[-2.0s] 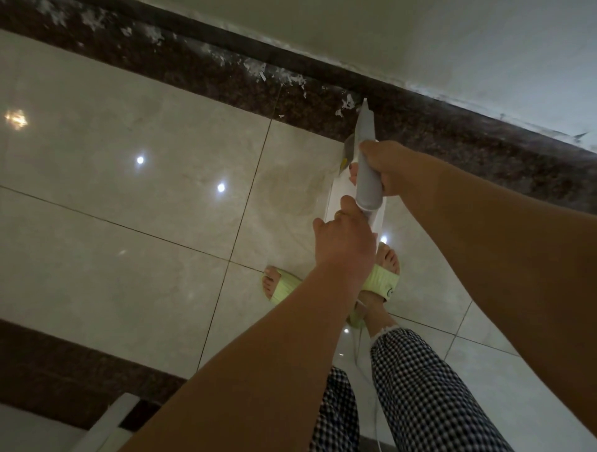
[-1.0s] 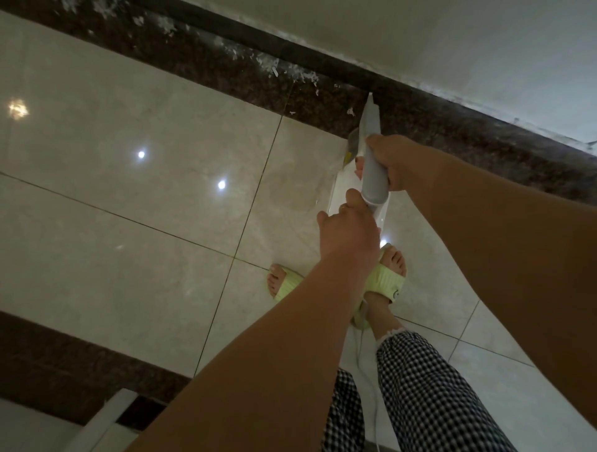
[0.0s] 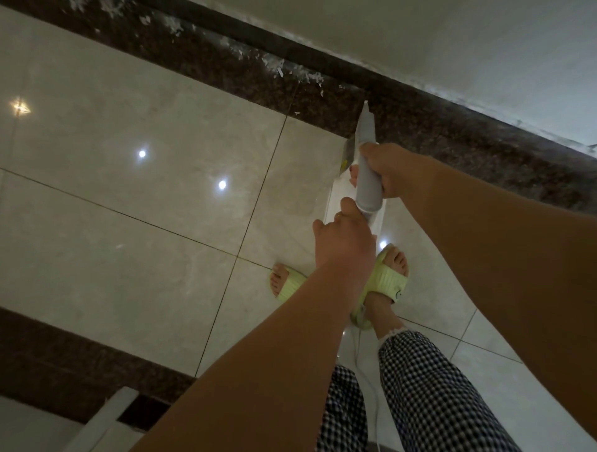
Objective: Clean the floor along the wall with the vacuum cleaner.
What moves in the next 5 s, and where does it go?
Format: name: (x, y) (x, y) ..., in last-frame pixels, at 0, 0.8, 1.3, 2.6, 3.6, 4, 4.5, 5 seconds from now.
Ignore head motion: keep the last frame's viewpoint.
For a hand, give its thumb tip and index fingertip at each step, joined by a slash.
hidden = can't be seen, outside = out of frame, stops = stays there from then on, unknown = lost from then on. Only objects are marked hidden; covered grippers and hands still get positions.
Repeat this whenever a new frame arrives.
white and grey handheld vacuum cleaner: (359, 178) (352, 159) (375, 164) (467, 206) (244, 175) (227, 167) (258, 153) (268, 139)
left hand: (371, 228)/(352, 207) (365, 209)/(343, 187) (376, 214)/(367, 193) (448, 253)/(444, 224) (229, 225)/(223, 203) (221, 215)/(210, 194) (256, 203)/(243, 181) (272, 187)/(255, 164)
right hand: (357, 146)/(360, 161) (348, 126)/(348, 144) (380, 130)/(373, 148) (482, 178)/(461, 191) (253, 144)/(250, 161) (235, 133)/(235, 152) (260, 120)/(261, 139) (268, 105)/(273, 124)

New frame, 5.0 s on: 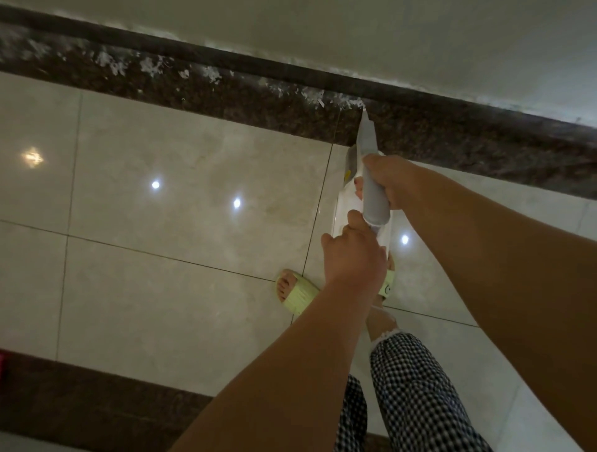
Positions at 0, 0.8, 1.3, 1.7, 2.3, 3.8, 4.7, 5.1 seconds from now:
white and grey handheld vacuum cleaner: (366, 190) (365, 181) (357, 177) (353, 186) (347, 186) (396, 183) (287, 185) (276, 176)
left hand: (381, 239)/(360, 218) (379, 232)/(359, 211) (374, 227)/(351, 206) (371, 234)/(349, 215) (366, 236)/(345, 218) (396, 235)/(387, 211) (297, 235)/(278, 213) (282, 224)/(264, 201)
right hand: (359, 157)/(360, 172) (358, 150)/(362, 165) (351, 146)/(356, 159) (344, 152)/(349, 167) (337, 153)/(340, 169) (399, 151)/(393, 168) (282, 150)/(286, 168) (277, 147)/(282, 156)

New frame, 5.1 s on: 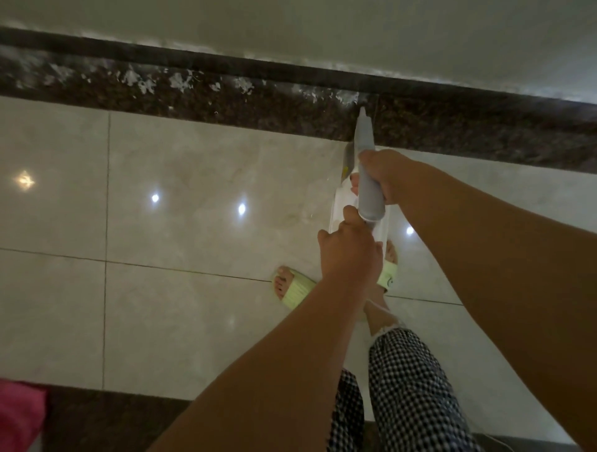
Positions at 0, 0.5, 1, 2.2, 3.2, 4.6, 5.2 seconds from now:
white and grey handheld vacuum cleaner: (362, 186) (372, 168) (371, 171) (361, 172) (361, 163) (361, 193) (357, 187)
left hand: (377, 234)/(356, 213) (390, 216)/(367, 194) (391, 221)/(369, 201) (379, 222)/(358, 201) (379, 211)/(354, 188) (369, 246)/(358, 225) (374, 239)/(355, 218)
right hand: (360, 157)/(357, 165) (362, 136)/(364, 153) (362, 139)/(363, 155) (353, 142)/(356, 158) (351, 132)/(354, 150) (358, 160)/(357, 177) (350, 152)/(350, 170)

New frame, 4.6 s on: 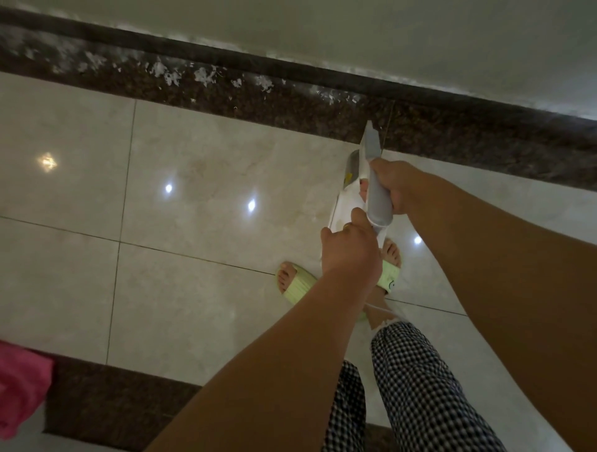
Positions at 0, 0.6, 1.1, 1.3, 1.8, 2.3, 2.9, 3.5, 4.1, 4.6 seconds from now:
white and grey handheld vacuum cleaner: (368, 192) (364, 186) (353, 174) (351, 167) (352, 157) (335, 178) (321, 171) (322, 162) stops
left hand: (371, 243)/(362, 222) (376, 237)/(359, 215) (368, 222)/(348, 200) (365, 213)/(344, 191) (364, 204)/(345, 183) (346, 226)/(328, 206) (331, 218)/(311, 193) (333, 208)/(314, 187) (329, 214)/(310, 192) (333, 210)/(312, 188)
right hand: (367, 161)/(365, 177) (360, 153)/(359, 169) (346, 142)/(347, 162) (346, 136)/(349, 154) (345, 130)/(348, 146) (329, 150)/(331, 166) (316, 142)/(320, 158) (317, 133)/(319, 151) (310, 138)/(318, 157) (312, 136)/(321, 155)

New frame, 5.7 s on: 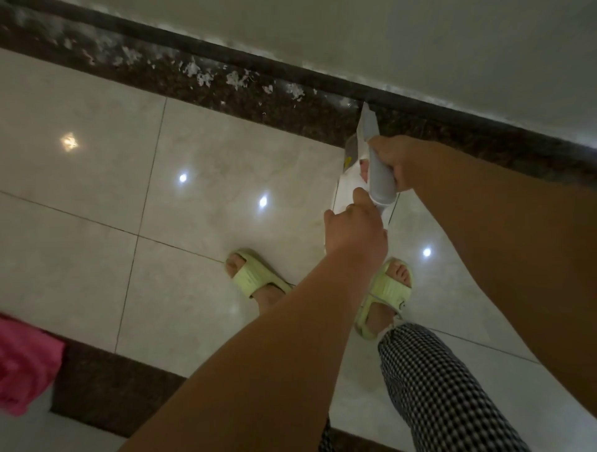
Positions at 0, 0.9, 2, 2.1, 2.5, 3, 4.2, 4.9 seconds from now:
white and grey handheld vacuum cleaner: (369, 171) (294, 159) (295, 162) (296, 161) (290, 164) (285, 163) (278, 156) (273, 154)
left hand: (379, 223)/(358, 196) (293, 210)/(282, 188) (298, 210)/(283, 187) (301, 209)/(285, 186) (295, 211)/(279, 189) (291, 211)/(273, 187) (287, 204)/(269, 181) (282, 201)/(263, 177)
right hand: (361, 141)/(366, 158) (297, 130)/(301, 149) (294, 133)/(301, 151) (295, 131)/(303, 149) (288, 136)/(295, 153) (282, 138)/(291, 153) (273, 131)/(282, 145) (268, 126)/(277, 142)

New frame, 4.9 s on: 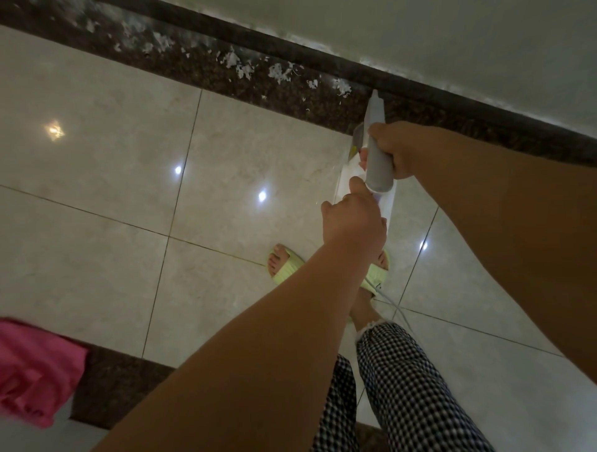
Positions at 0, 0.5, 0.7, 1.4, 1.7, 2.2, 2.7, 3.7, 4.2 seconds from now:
white and grey handheld vacuum cleaner: (368, 160) (363, 158) (360, 161) (353, 163) (353, 162) (334, 177) (334, 162) (316, 162) (312, 157)
left hand: (382, 211)/(359, 185) (376, 209)/(352, 180) (375, 213)/(352, 187) (368, 213)/(343, 185) (367, 211)/(345, 188) (353, 228)/(330, 204) (350, 212)/(325, 184) (332, 210)/(311, 190) (327, 203)/(307, 181)
right hand: (362, 130)/(366, 146) (357, 130)/(359, 146) (354, 133)/(358, 149) (346, 132)/(352, 149) (344, 130)/(351, 147) (329, 147)/(337, 163) (327, 132)/(334, 147) (308, 132)/(320, 147) (302, 126)/(314, 144)

